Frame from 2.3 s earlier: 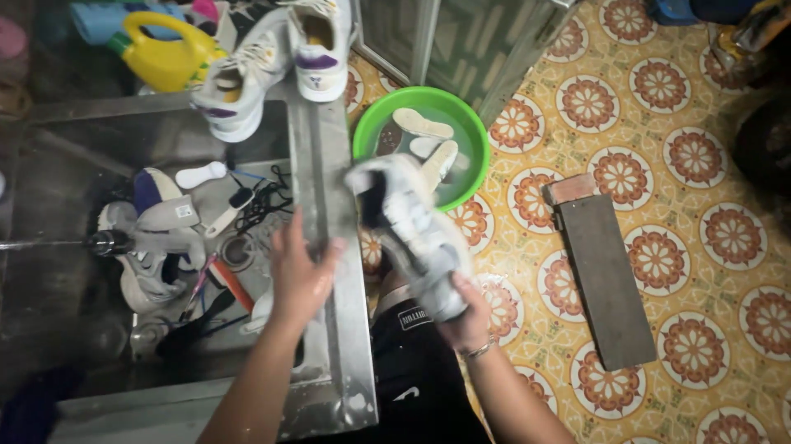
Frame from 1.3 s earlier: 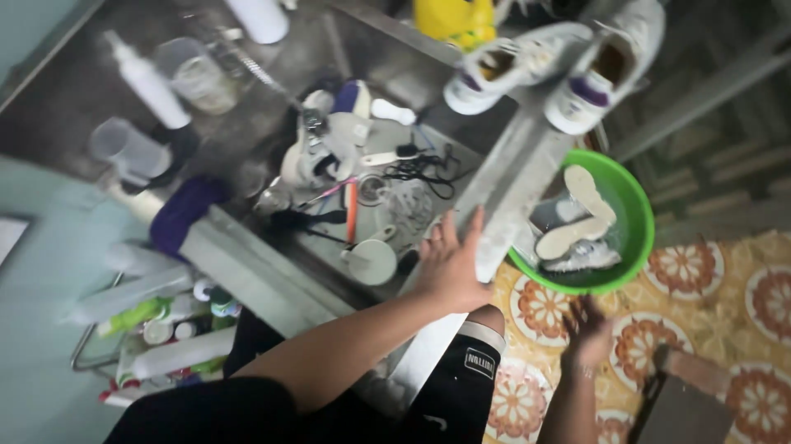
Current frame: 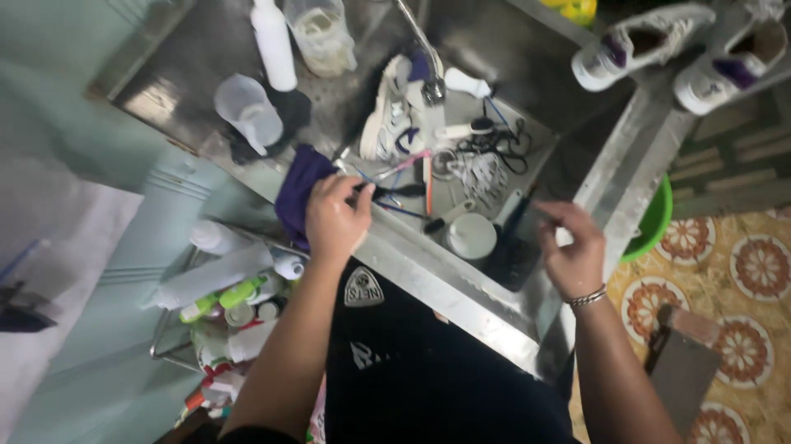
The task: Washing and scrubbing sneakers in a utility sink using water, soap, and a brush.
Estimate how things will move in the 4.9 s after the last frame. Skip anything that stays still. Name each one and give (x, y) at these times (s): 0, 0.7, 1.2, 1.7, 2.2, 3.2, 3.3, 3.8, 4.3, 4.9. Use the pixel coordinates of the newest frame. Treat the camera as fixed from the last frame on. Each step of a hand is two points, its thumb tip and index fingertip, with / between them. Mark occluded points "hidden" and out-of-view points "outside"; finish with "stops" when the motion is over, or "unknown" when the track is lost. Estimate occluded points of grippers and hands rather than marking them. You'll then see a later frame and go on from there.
clear measuring jug of yellowish solution: (321, 35) (321, 35) (321, 35) (321, 35) (321, 35) (425, 132) (436, 134) (454, 140) stops
pink toothbrush: (395, 168) (395, 168) (395, 168) (414, 172) (441, 177) (497, 99) (489, 111) (494, 121) (498, 117) (504, 116)
bunch of white shoelaces: (321, 27) (321, 27) (321, 27) (321, 27) (321, 27) (423, 131) (435, 136) (453, 144) (444, 142) (453, 138)
left hand: (370, 186)/(360, 182) (367, 182)/(361, 178) (385, 108)/(378, 103) (384, 54)/(344, 53) (376, 45)/(353, 42) (430, 156)/(405, 166) (441, 162)/(415, 170) (455, 165)/(430, 168) stops
right hand: (547, 218)/(543, 205) (528, 155)/(532, 142) (457, 180)/(450, 173) (421, 171)/(412, 156) (460, 159)/(465, 150) (511, 115)/(514, 106) (510, 124)/(513, 113) (492, 125)/(493, 118) (502, 108)/(496, 108) (539, 103)/(529, 103)

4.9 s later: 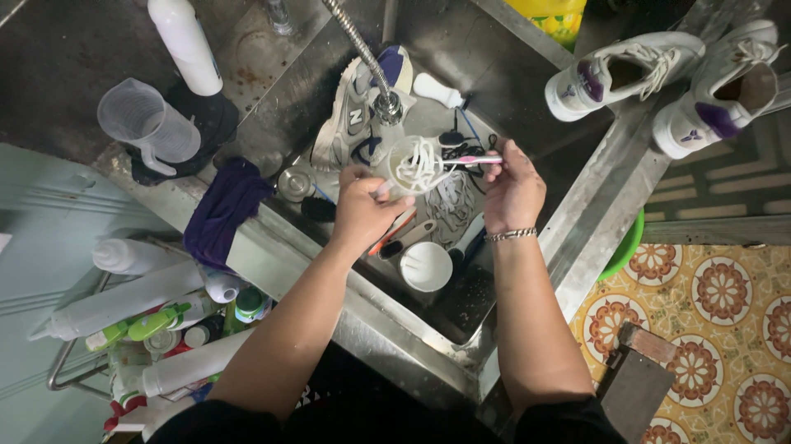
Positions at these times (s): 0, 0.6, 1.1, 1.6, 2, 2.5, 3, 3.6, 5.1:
clear measuring jug of yellowish solution: (414, 165) (394, 158) (417, 164) (420, 164) (406, 161) (356, 139) (277, 63) (238, 11) (249, 49)
pink toothbrush: (471, 160) (512, 157) (449, 163) (478, 159) (512, 149) hidden hidden hidden hidden
bunch of white shoelaces: (418, 165) (437, 168) (438, 201) (418, 171) (459, 147) (444, 186) stops
left hand: (410, 204)/(381, 205) (396, 191)/(379, 188) (417, 197)/(399, 194) (416, 198)/(393, 196) (406, 193)/(383, 190) (369, 175)/(361, 170) (308, 98)/(278, 107) (295, 55)/(219, 59) (424, 110)/(410, 84)
right hand: (512, 146)/(501, 143) (537, 145)/(538, 138) (457, 164)/(458, 153) (500, 140)/(491, 142) (557, 139)/(545, 133) (476, 149)/(481, 138) (478, 150)/(481, 135) (479, 157)/(483, 141) (497, 159)/(502, 144)

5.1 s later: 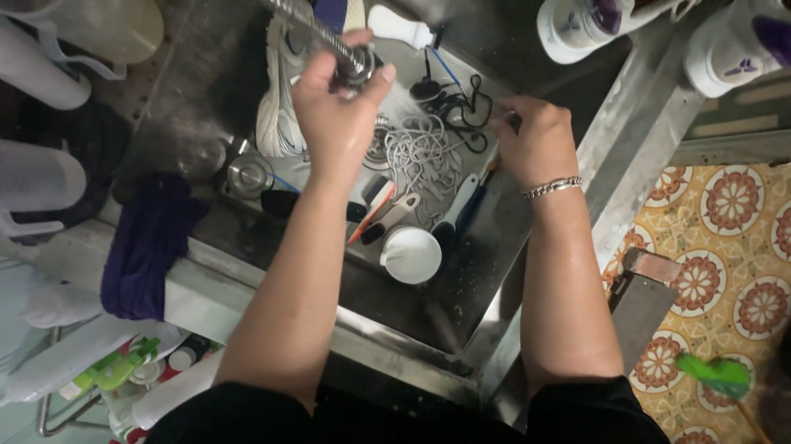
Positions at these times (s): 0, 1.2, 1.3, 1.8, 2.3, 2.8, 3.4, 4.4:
bunch of white shoelaces: (420, 158) (403, 171) (400, 166) (416, 136) (419, 144) (424, 174) (435, 150) (431, 146)
flexible metal faucet with spray head: (355, 67) (347, 90) (344, 92) (355, 91) (357, 96) (361, 92) (357, 92) (343, 93)
left hand: (392, 72)/(368, 36) (381, 83)/(360, 62) (380, 85)/(359, 64) (391, 85)/(374, 70) (393, 92)/(376, 75) (398, 90)/(381, 71) (393, 90)/(376, 73) (375, 87)/(357, 71)
right hand: (496, 122)/(500, 100) (373, 142)/(377, 119) (372, 140)/(371, 112) (392, 176)/(398, 151) (411, 171)/(413, 163) (442, 142)/(440, 130) (371, 176)/(364, 164) (349, 156)/(352, 141)

